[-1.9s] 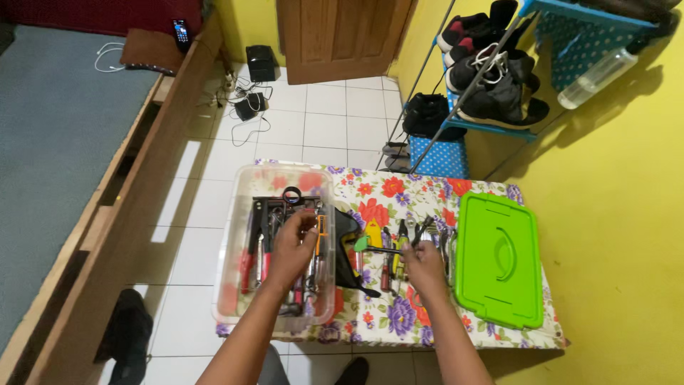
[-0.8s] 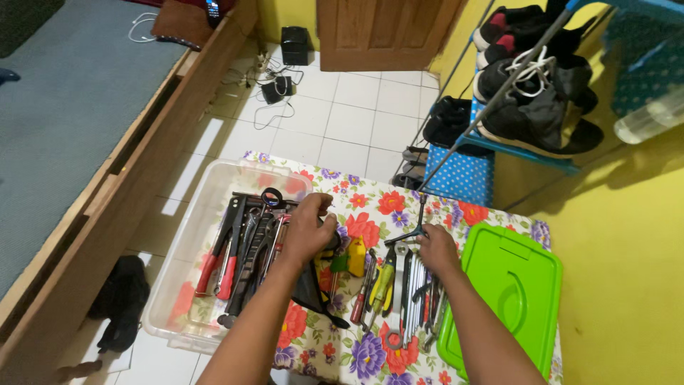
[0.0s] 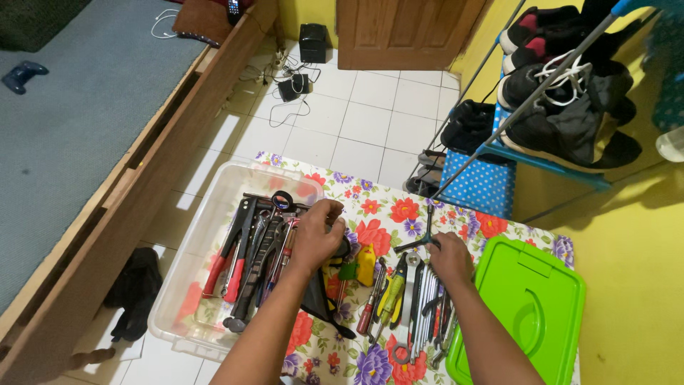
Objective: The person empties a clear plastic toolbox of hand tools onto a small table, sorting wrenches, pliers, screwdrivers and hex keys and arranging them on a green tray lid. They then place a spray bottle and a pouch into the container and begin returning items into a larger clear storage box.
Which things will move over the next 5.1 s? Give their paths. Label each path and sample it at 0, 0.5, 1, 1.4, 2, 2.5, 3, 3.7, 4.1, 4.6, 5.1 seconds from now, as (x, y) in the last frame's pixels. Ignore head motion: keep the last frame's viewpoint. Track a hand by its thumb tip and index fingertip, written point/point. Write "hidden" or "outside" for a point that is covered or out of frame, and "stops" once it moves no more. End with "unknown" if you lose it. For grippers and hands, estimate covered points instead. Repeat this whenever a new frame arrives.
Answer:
black rivet gun with red handles: (235, 249) (235, 249) (235, 249) (235, 249) (235, 249) (219, 275) (214, 271) (232, 270) (242, 269) (254, 242) (324, 248)
left hand: (341, 218)/(339, 209) (341, 222)/(338, 210) (316, 221)/(317, 207) (231, 214)/(234, 203) (222, 216)/(223, 205) (216, 209)/(221, 203) (215, 209)/(219, 204) (220, 212)/(223, 204) (221, 212)/(223, 207) (228, 205)/(234, 199) (302, 224)/(307, 217)
right hand: (428, 245)/(432, 241) (454, 256)/(456, 252) (401, 260)/(402, 254) (303, 238)/(306, 230) (268, 261)/(271, 255) (240, 255)/(250, 252) (219, 252)/(249, 243) (239, 257)/(257, 259) (246, 251)/(268, 253) (262, 262)/(271, 255) (324, 269)/(334, 260)

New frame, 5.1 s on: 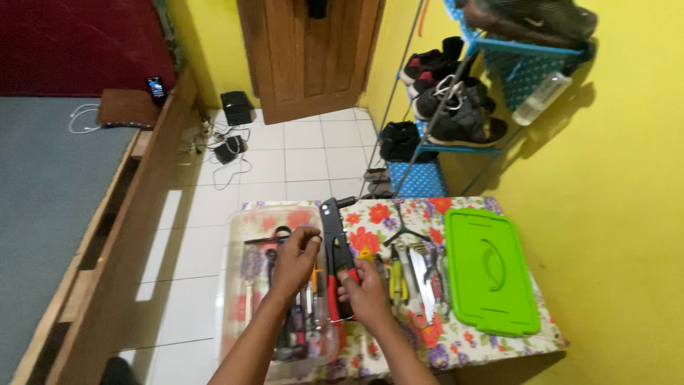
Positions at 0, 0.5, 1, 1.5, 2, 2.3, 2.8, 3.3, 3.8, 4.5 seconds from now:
black rivet gun with red handles: (338, 255) (455, 257) (466, 263) (461, 266) (465, 261) stops
dark open-ended wrench: hidden hidden hidden hidden hidden hidden hidden hidden (289, 262) (347, 234)
left hand: (317, 239)/(317, 234) (401, 242)/(397, 237) (406, 242)/(402, 237) (407, 243)/(403, 239) (386, 245)/(381, 238) (344, 248)/(342, 241) (251, 255)/(244, 242) (244, 253)/(242, 246) (252, 249)/(253, 244) (338, 245)/(324, 212)
right hand: (342, 273)/(346, 265) (460, 271)/(457, 267) (469, 277)/(467, 276) (466, 282)/(468, 280) (456, 267)/(472, 252) (410, 249)/(420, 231) (319, 255)/(317, 248) (288, 288)/(302, 286) (292, 268)/(293, 274) (354, 248)/(348, 252)

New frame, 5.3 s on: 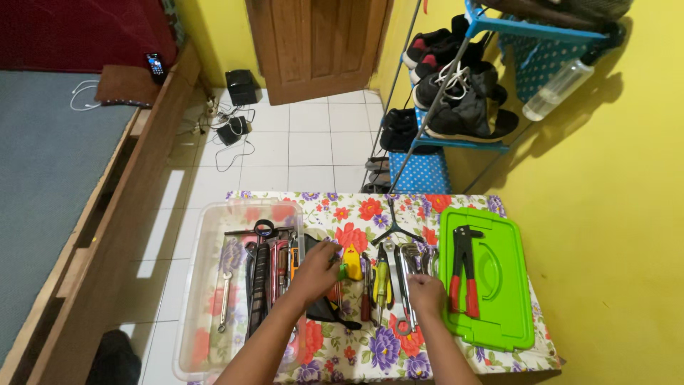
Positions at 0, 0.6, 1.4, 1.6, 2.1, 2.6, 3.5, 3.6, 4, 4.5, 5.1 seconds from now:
small dark open-ended wrench: hidden hidden hidden hidden hidden (259, 264) (358, 246) (371, 246) (400, 242) (418, 271) (416, 275)
left hand: (338, 262)/(339, 247) (328, 263)/(333, 249) (237, 247)/(243, 235) (216, 247)/(217, 236) (213, 246)/(212, 237) (209, 245)/(212, 236) (333, 248)/(330, 249) (361, 258)/(356, 262) (388, 263)/(380, 268) (330, 252)/(328, 253) (320, 248)/(321, 250)
right hand: (410, 277)/(413, 279) (412, 281)/(411, 282) (325, 249)/(325, 243) (287, 255)/(285, 251) (267, 287)/(260, 283) (265, 282)/(258, 281) (366, 234)/(363, 233) (381, 233)/(377, 234) (401, 245)/(397, 246) (417, 264)/(417, 261) (419, 269)/(419, 268)

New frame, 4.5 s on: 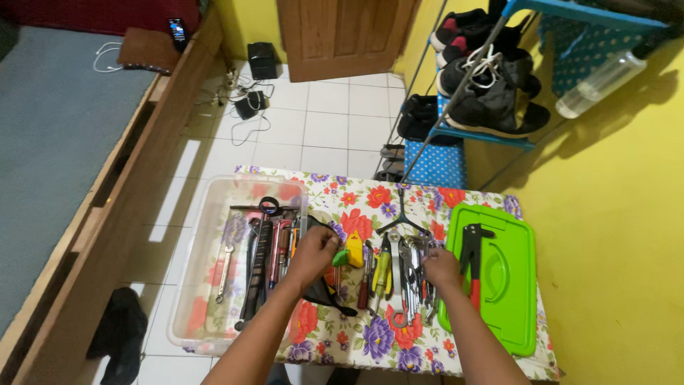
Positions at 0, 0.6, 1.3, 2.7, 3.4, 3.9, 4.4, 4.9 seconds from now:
T-handle socket wrench: (264, 213) (264, 213) (264, 213) (264, 213) (264, 213) (263, 222) (276, 218) (278, 203)
left hand: (337, 239)/(335, 239) (327, 233)/(329, 235) (260, 224)/(258, 216) (230, 226)/(228, 212) (228, 225)/(227, 212) (230, 225)/(227, 214) (232, 225)/(230, 215) (233, 229)/(231, 218)
right hand: (425, 260)/(425, 256) (427, 265)/(426, 264) (330, 224)/(332, 218) (260, 285)/(250, 282) (265, 280)/(254, 273) (263, 260)/(267, 242) (266, 262)/(271, 255) (266, 260)/(270, 254)

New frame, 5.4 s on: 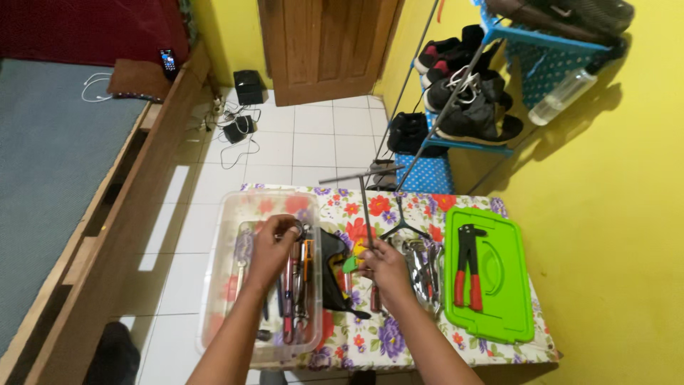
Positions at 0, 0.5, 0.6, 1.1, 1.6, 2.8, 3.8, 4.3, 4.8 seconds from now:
T-handle socket wrench: (366, 203) (469, 240) (482, 243) (504, 250) (496, 253) stops
green plastic lid: (488, 272) (488, 272) (488, 272) (488, 272) (488, 272) (501, 271) stops
left hand: (295, 229)/(294, 220) (380, 241)/(377, 234) (387, 244)/(383, 237) (403, 246)/(398, 239) (410, 245)/(406, 239) (420, 250)/(416, 243) (372, 237)/(369, 230) (274, 233)/(272, 225) (245, 234)/(249, 226)
right hand: (367, 254)/(364, 246) (464, 273)/(460, 272) (475, 273)/(470, 272) (495, 272)/(490, 270) (485, 282)/(488, 275) (513, 293)/(515, 278) (460, 264)/(466, 248) (374, 240)/(378, 226) (287, 268)/(283, 255)

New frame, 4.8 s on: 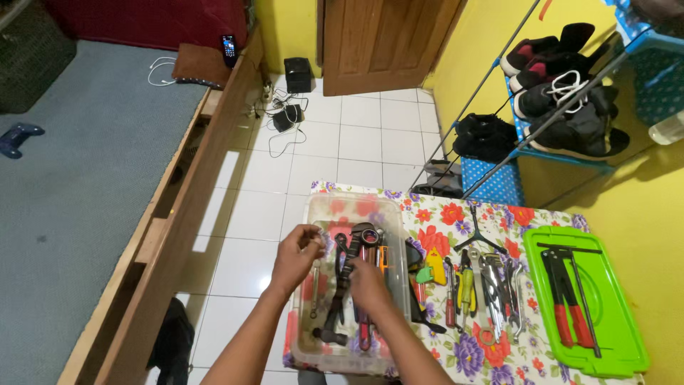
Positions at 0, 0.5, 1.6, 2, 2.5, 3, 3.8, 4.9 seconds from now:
hammer with black wrapped handle: (342, 284) (336, 284) (444, 265) (529, 269) (602, 284) (599, 288) (601, 289) (607, 299)
left hand: (319, 240)/(321, 231) (321, 244)/(320, 234) (403, 226)/(413, 229) (470, 246)/(468, 238) (478, 251)/(475, 248) (475, 252)/(473, 251) (473, 253)/(471, 252) (325, 241)/(323, 231)
right hand: (354, 276)/(348, 262) (349, 286)/(335, 276) (442, 274)/(441, 273) (510, 289)/(518, 284) (582, 297)/(589, 299) (584, 303)/(589, 304) (597, 311)/(603, 305) (390, 255)/(386, 245)

